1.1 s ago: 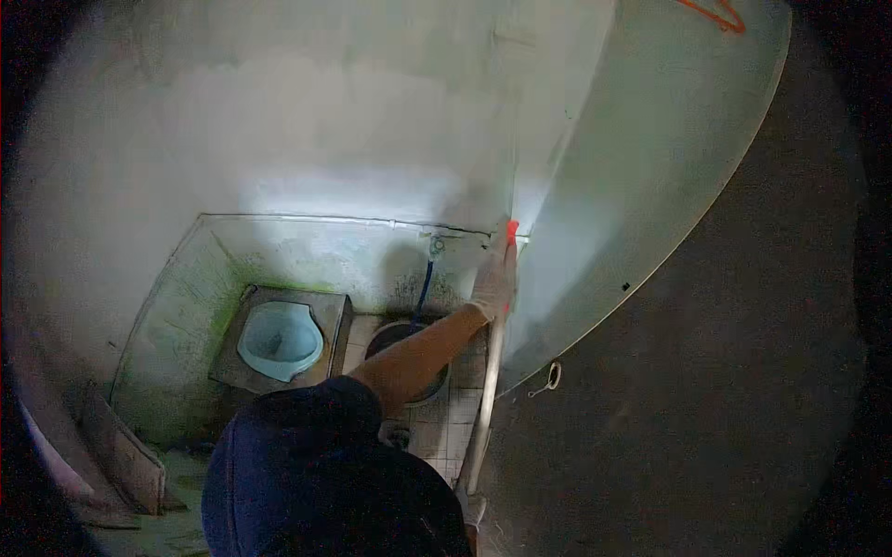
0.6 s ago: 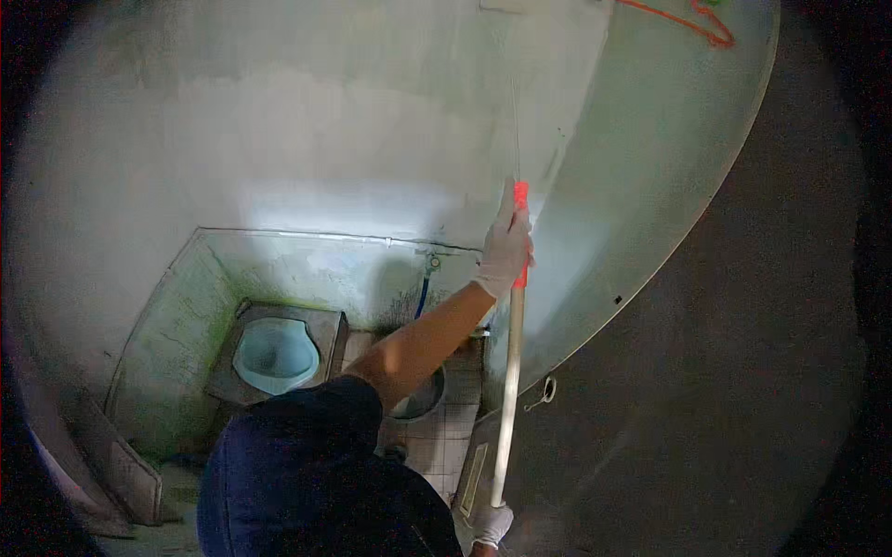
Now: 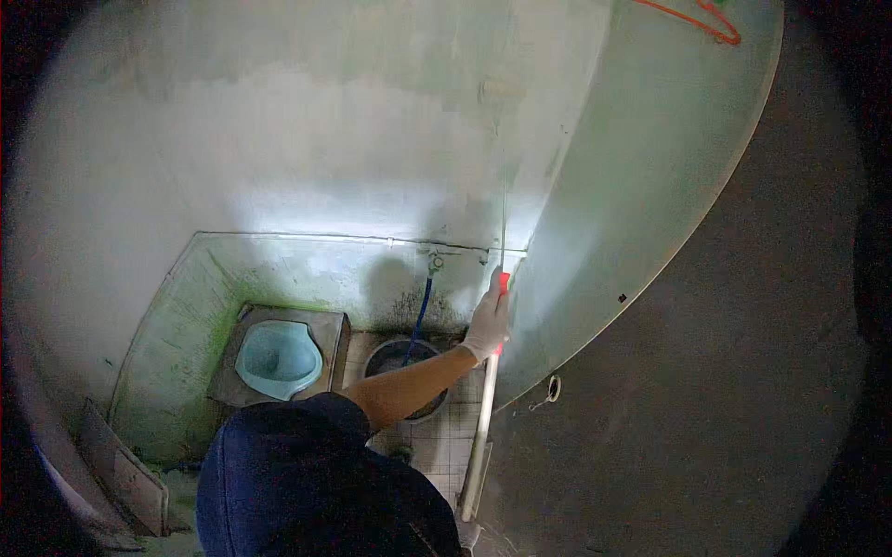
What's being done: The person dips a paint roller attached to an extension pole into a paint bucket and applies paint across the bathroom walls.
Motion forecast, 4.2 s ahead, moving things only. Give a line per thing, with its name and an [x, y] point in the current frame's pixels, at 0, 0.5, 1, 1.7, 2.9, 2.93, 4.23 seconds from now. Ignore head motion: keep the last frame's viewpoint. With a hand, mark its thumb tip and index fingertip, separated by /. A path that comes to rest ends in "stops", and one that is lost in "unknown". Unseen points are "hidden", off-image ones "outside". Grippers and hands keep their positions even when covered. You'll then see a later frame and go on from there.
paint roller with red handle on extension pole: [500, 309] [552, 195] [563, 179] [538, 289] [525, 279] [513, 284] [455, 272]
left hand: [509, 287]/[497, 258] [561, 185]/[546, 152] [572, 163]/[556, 130] [540, 276]/[530, 249] [533, 259]/[523, 231] [518, 275]/[510, 249] [446, 266]/[425, 231]
right hand: [457, 506]/[466, 517] [495, 454]/[494, 472] [497, 449]/[494, 466] [475, 496]/[475, 509] [465, 479]/[471, 492] [458, 487]/[465, 500] [456, 450]/[469, 456]

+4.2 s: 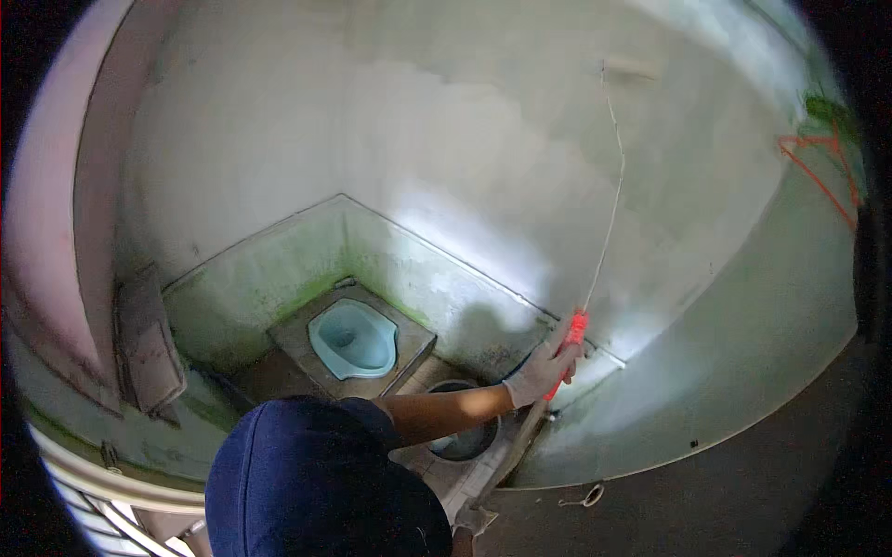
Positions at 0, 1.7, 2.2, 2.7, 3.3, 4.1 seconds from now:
paint roller with red handle on extension pole: [566, 351] [346, 311] [331, 351] [309, 403] [301, 461] [291, 484]
left hand: [578, 349]/[572, 310] [341, 368]/[334, 342] [329, 413]/[317, 392] [312, 456]/[297, 441] [310, 509]/[296, 498] [293, 514]/[289, 507]
right hand: [470, 500]/[476, 511] [470, 477]/[462, 478] [475, 444]/[475, 444] [453, 464]/[455, 466] [452, 455]/[453, 458] [453, 461]/[455, 468]

